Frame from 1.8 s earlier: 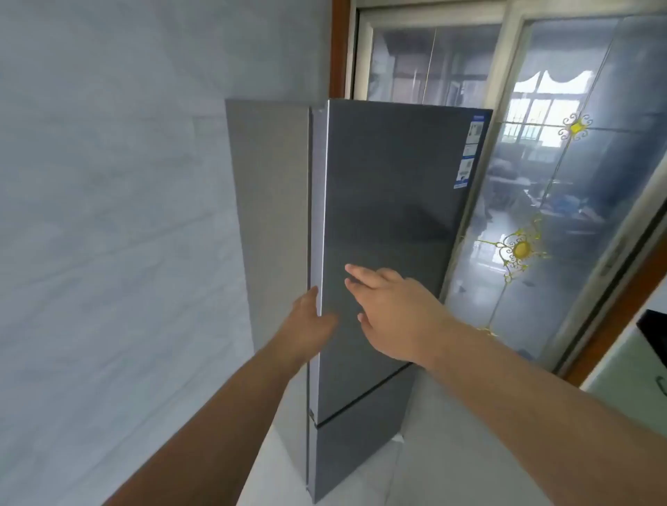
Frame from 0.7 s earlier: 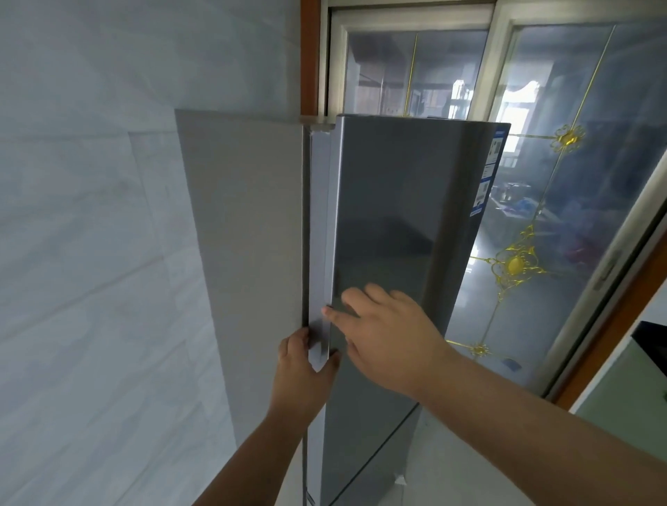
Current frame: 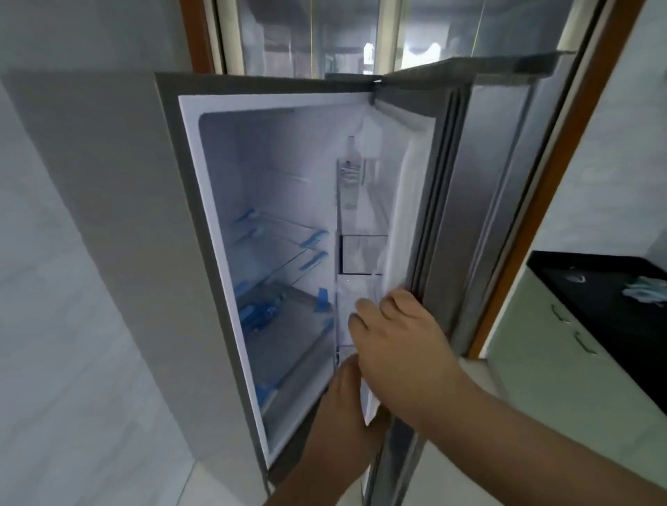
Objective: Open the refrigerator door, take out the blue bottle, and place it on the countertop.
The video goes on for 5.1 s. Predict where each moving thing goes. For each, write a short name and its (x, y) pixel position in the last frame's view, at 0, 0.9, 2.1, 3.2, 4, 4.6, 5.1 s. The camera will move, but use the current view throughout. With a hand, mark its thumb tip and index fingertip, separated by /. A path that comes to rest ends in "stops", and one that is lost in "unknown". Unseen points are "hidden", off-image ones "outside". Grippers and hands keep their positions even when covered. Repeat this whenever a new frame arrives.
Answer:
dark gray upper refrigerator door: (438, 250) (477, 244) (429, 245) stops
blue plastic bottle: (256, 314) (256, 314) (256, 314) (285, 330) (324, 287) (367, 295) (456, 321)
light blue bottle cap: hidden (288, 295) (288, 295) (303, 304) (309, 249) (360, 256) (456, 280)
left hand: (386, 405)/(373, 347) (467, 370)/(465, 348) (293, 331)/(269, 316) (296, 345)/(266, 326) (335, 285)/(317, 267) (370, 300)/(363, 273) (465, 324)/(455, 294)
right hand: (372, 345)/(371, 338) (561, 334)/(537, 307) (370, 331)/(364, 325) (342, 313)/(339, 309) (331, 301)/(326, 289) (372, 326)/(372, 304) (454, 355)/(462, 328)

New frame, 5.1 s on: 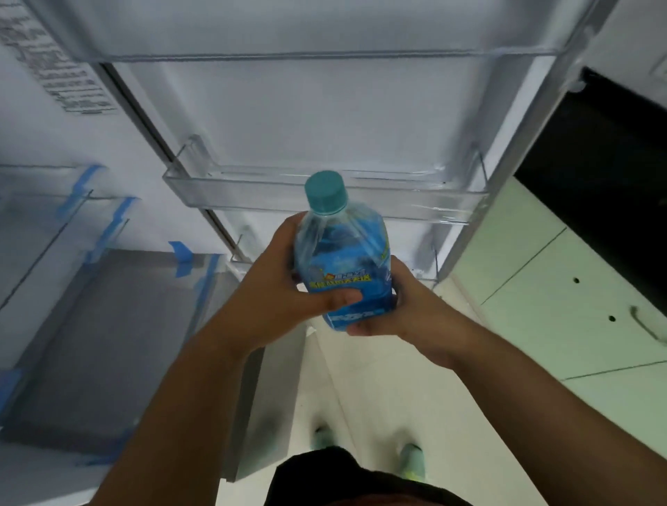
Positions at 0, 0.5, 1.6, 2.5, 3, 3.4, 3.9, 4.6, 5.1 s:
blue plastic bottle: (344, 261) (531, 323) hidden hidden hidden hidden hidden hidden hidden
light blue bottle cap: (326, 192) (568, 248) hidden hidden hidden hidden hidden hidden hidden
left hand: (350, 291)/(326, 227) (519, 353)/(536, 274) unknown
right hand: (349, 334)/(355, 268) (468, 388)/(507, 333) unknown

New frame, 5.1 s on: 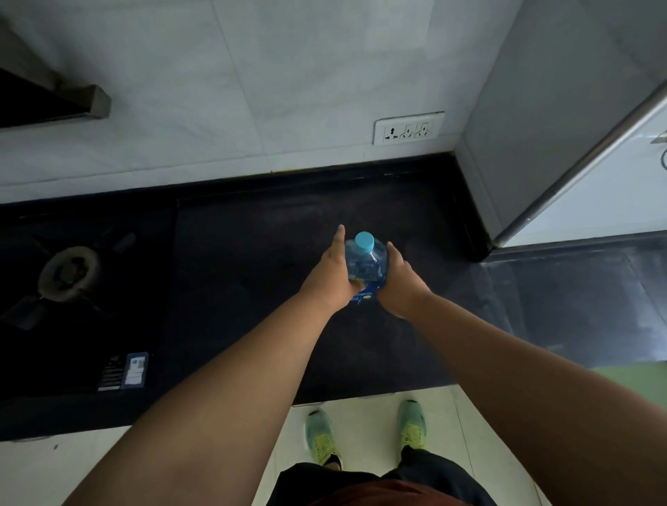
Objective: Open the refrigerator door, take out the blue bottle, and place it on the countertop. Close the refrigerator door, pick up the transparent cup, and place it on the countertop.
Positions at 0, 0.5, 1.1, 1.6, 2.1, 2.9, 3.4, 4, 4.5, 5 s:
left hand: (364, 288)/(340, 224) (322, 280)/(312, 247) (143, 495)/(126, 469) outside unknown
right hand: (377, 292)/(389, 241) (382, 251)/(373, 227) (224, 379)/(203, 346) outside unknown

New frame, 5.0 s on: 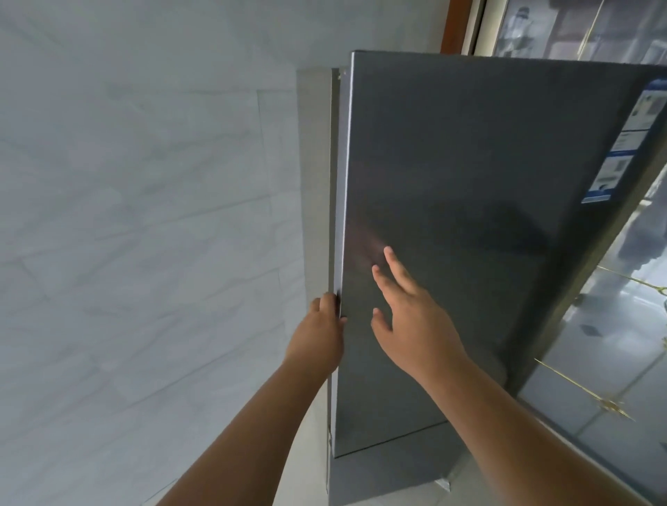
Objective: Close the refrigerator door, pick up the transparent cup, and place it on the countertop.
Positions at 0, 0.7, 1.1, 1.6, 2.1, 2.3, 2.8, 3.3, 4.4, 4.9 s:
dark gray upper refrigerator door: (469, 250) (463, 246) (479, 361) (479, 361) (479, 361) (479, 361) hidden hidden hidden hidden
left hand: (345, 315)/(337, 309) (335, 301)/(331, 295) (332, 310)/(324, 295) (535, 491)/(552, 478) outside outside outside outside outside outside
right hand: (375, 305)/(376, 260) (377, 287)/(372, 251) (366, 310)/(372, 279) outside outside outside outside outside outside outside

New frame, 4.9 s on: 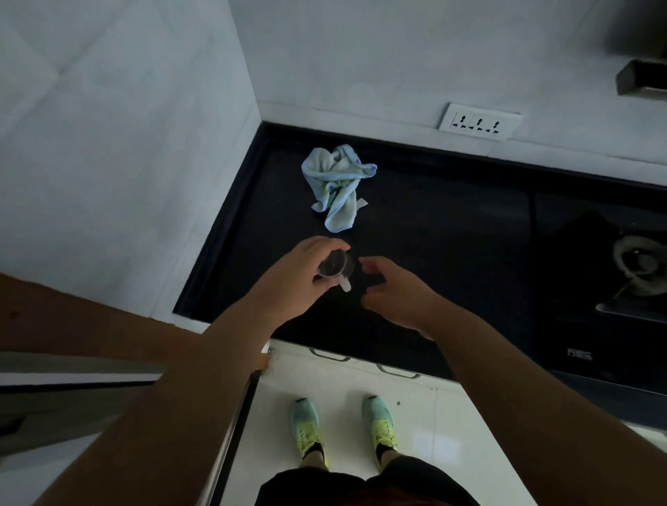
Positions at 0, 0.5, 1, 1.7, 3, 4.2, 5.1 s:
small transparent cup with handle: (336, 267) (418, 232) (512, 259) outside hidden outside outside
left hand: (338, 282)/(346, 246) (406, 254)/(418, 180) (465, 258)/(463, 257) outside unknown
right hand: (362, 300)/(356, 260) (399, 264)/(395, 229) (465, 277)/(487, 236) outside unknown

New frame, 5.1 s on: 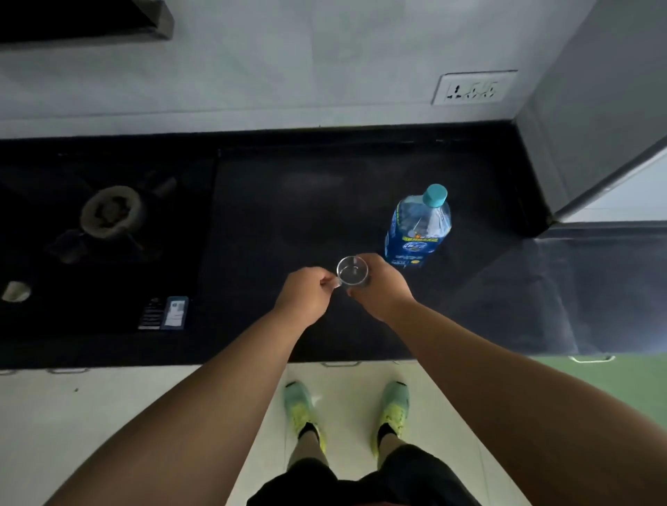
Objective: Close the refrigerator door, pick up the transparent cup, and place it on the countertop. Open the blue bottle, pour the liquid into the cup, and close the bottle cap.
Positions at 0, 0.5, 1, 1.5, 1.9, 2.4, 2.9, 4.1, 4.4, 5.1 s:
blue plastic bottle: (417, 230) (417, 230) (417, 230) (417, 230) (414, 226) (442, 85) (392, 101) (355, 141) (357, 121) (344, 123)
small transparent cup with handle: (352, 272) (355, 260) (357, 257) (363, 262) (372, 269) stops
light blue bottle cap: (435, 195) (435, 195) (435, 195) (435, 195) (434, 186) outside hidden hidden hidden outside
left hand: (336, 279)/(336, 280) (338, 269)/(339, 268) (340, 271)/(344, 260) (382, 238)/(381, 200) (414, 216)/(404, 162) (499, 117)/outside (469, 119)/outside (400, 157)/(438, 22) (418, 137)/outside (398, 137)/outside
right hand: (349, 288)/(355, 261) (351, 272)/(360, 251) (359, 273)/(367, 250) (425, 183)/(434, 157) (430, 190)/(430, 178) outside outside outside outside outside

